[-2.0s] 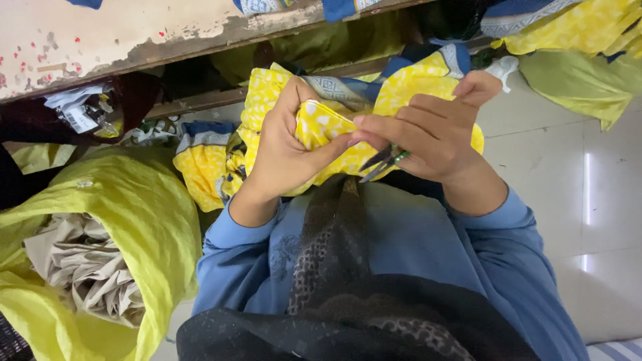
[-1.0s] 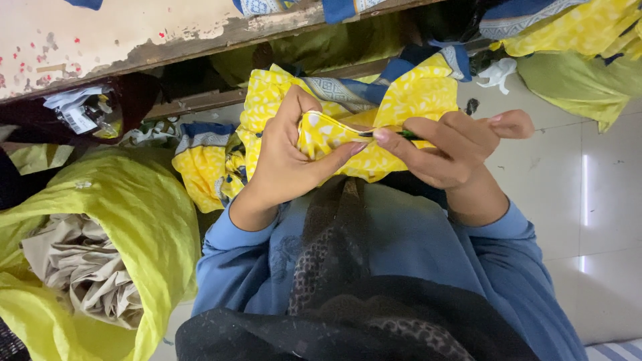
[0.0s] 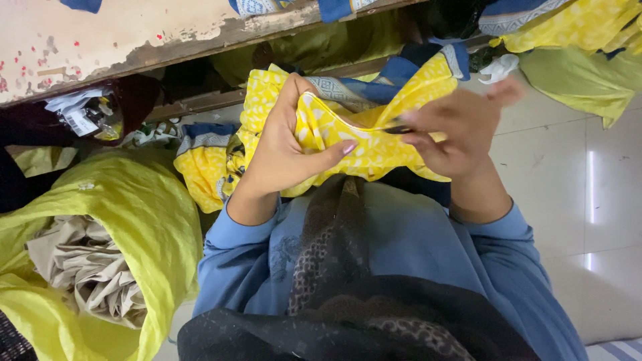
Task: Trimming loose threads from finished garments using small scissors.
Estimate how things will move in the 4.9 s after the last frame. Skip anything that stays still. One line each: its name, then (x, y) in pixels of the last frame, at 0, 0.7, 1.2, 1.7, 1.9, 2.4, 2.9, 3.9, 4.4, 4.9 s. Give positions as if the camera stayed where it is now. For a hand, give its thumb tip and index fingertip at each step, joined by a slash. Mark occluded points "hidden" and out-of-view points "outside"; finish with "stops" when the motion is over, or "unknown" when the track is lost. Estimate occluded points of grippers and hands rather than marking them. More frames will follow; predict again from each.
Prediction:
yellow leaf-print garment with blue border: (346, 125) (382, 129) (356, 130) (357, 128) (350, 128) (323, 141) (342, 127) (306, 129) (303, 129) (306, 125)
small green-handled thread snips: (406, 127) (403, 127) (401, 126) (416, 118) (422, 115) (515, 116) (473, 111) (458, 55) (390, 96) (490, 61)
left hand: (353, 140)/(315, 113) (209, 115)/(222, 122) (337, 143)/(282, 126) (302, 150)/(249, 138) (301, 151)/(250, 137) (69, 138)/(21, 132) (354, 108)/(353, 72) (269, 129)/(231, 145) (282, 141)/(243, 152) (287, 146)/(252, 147)
right hand: (411, 134)/(405, 114) (619, 123)/(616, 135) (381, 131)/(365, 111) unknown

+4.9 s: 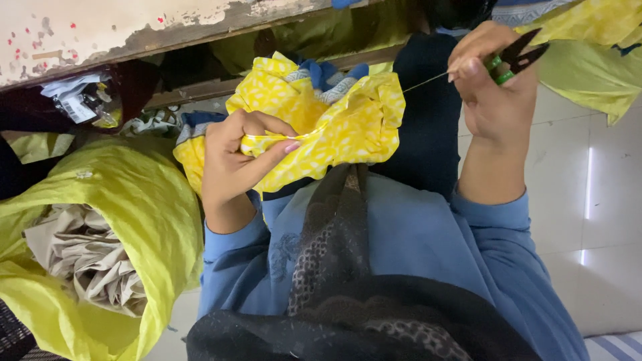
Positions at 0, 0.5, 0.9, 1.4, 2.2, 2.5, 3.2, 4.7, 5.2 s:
yellow leaf-print garment with blue border: (316, 120) (315, 107) (310, 104) (318, 112) (343, 117) (347, 114) (328, 113) (315, 101) (317, 102)
small green-handled thread snips: (512, 58) (487, 51) (372, 124) (375, 118) (498, 86) (548, 74) (415, 103) (386, 117) (388, 119)
left hand: (296, 142)/(260, 143) (346, 162)/(373, 132) (344, 157)/(332, 143) (335, 147)/(339, 87) (309, 141)/(297, 115) (339, 124)/(330, 130) (358, 146)/(347, 115) (366, 156)/(375, 89) (366, 157)/(376, 89)
right hand: (471, 61)/(459, 68) (447, 60)/(439, 47) (364, 130)/(353, 128) (353, 139)/(346, 123) (590, 90)/(589, 92) (516, 62)/(522, 63) (370, 109)/(374, 111) (369, 123)/(373, 129) (370, 125)/(377, 127)

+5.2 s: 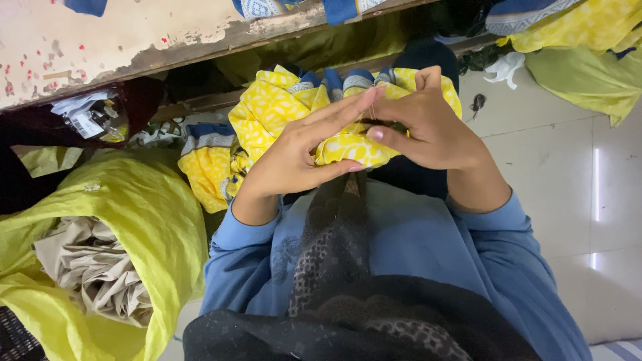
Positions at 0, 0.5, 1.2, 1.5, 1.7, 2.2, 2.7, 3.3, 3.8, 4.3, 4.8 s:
yellow leaf-print garment with blue border: (316, 110) (321, 116) (312, 129) (307, 134) (301, 130) (308, 120) (292, 113) (291, 115) (295, 112) (307, 126) (298, 128)
small green-handled thread snips: (386, 124) (383, 121) (473, 113) (487, 102) (475, 96) (502, 97) (392, 128) (451, 77) (371, 118) (407, 123) (418, 104)
left hand: (366, 162)/(373, 96) (362, 152)/(361, 80) (115, 134)/(16, 169) (84, 157)/(11, 187) (162, 114)/(117, 81) (358, 128)/(332, 130) (359, 137)/(327, 138) (363, 161)/(372, 125) (363, 156)/(365, 95) (297, 110)/(260, 63) (226, 124)/(147, 89)
right hand: (369, 131)/(376, 132) (367, 143)/(351, 125) (442, 138)/(434, 124) (455, 126)/(447, 114) (440, 116)/(436, 107) (461, 108)/(460, 101) (361, 120)/(356, 125) (407, 64)/(414, 67) (366, 126)/(353, 125) (383, 147)/(381, 134) (381, 114)/(371, 110)

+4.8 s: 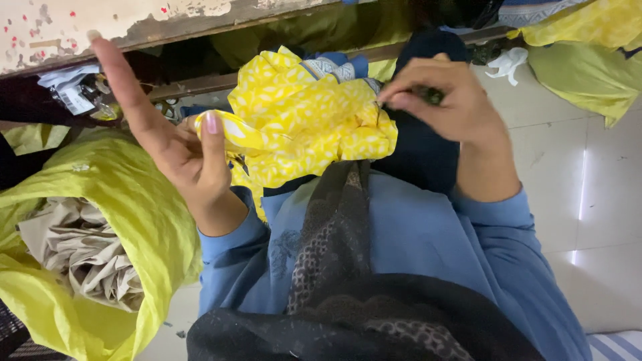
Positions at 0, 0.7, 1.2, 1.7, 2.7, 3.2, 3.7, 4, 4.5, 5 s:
yellow leaf-print garment with blue border: (306, 115) (289, 118) (294, 118) (294, 106) (303, 104) (304, 106) (308, 105) (300, 114) (216, 189) (226, 184)
small green-handled thread snips: (430, 95) (372, 120) (424, 107) (402, 120) (477, 66) (451, 87) (387, 121) (438, 76) (424, 61) hidden
left hand: (229, 108)/(146, 64) (185, 123)/(101, 104) (174, 129)/(104, 116) (359, 148)/(348, 88) (338, 120)/(345, 115) (339, 125)/(342, 126) (339, 124)/(343, 123) (344, 142)/(335, 90) (239, 168)/(230, 152) (226, 101)/(225, 82)
right hand: (390, 104)/(380, 100) (338, 131)/(337, 124) (380, 119)/(381, 113) (360, 126)/(363, 124) (444, 56)/(448, 64) (415, 77)/(413, 89) (375, 123)/(368, 117) (441, 83)/(416, 78) (404, 59)/(397, 57) unknown

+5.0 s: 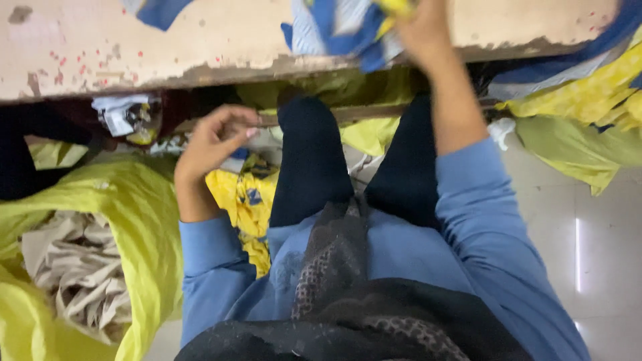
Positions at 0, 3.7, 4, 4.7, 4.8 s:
yellow leaf-print garment with blue border: hidden (380, 162) (367, 157) (384, 165) (390, 166)
left hand: (255, 135)/(257, 120) (206, 152)/(212, 146) (217, 164)/(218, 169) (415, 192)/(410, 174) (424, 189)/(416, 181)

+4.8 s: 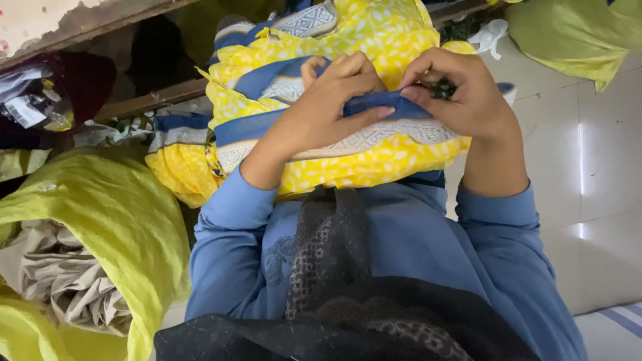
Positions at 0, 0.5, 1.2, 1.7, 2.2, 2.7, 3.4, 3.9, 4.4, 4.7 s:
small green-handled thread snips: (439, 87) (414, 130) (423, 123) (416, 172) (414, 136) (384, 136) (480, 71) (418, 103) (379, 128) (394, 110)
yellow leaf-print garment with blue border: (341, 90) (341, 90) (337, 91) (334, 93) (334, 100) (334, 101) (324, 101) stops
left hand: (387, 111)/(376, 102) (356, 124)/(362, 126) (353, 132)/(355, 135) (331, 136)/(334, 150) (336, 161)/(339, 167) (319, 155)/(336, 165) (286, 153)/(271, 162) (298, 139)/(289, 153) (302, 149)/(291, 158) (321, 160)/(285, 162)
right hand: (404, 91)/(404, 88) (376, 115)/(379, 106) (398, 114)/(393, 112) (387, 157)/(402, 149) (378, 143)/(372, 120) (380, 143)/(388, 124) (438, 62)/(438, 75) (376, 111)/(366, 92) (352, 142)/(355, 124) (362, 134)/(345, 86)

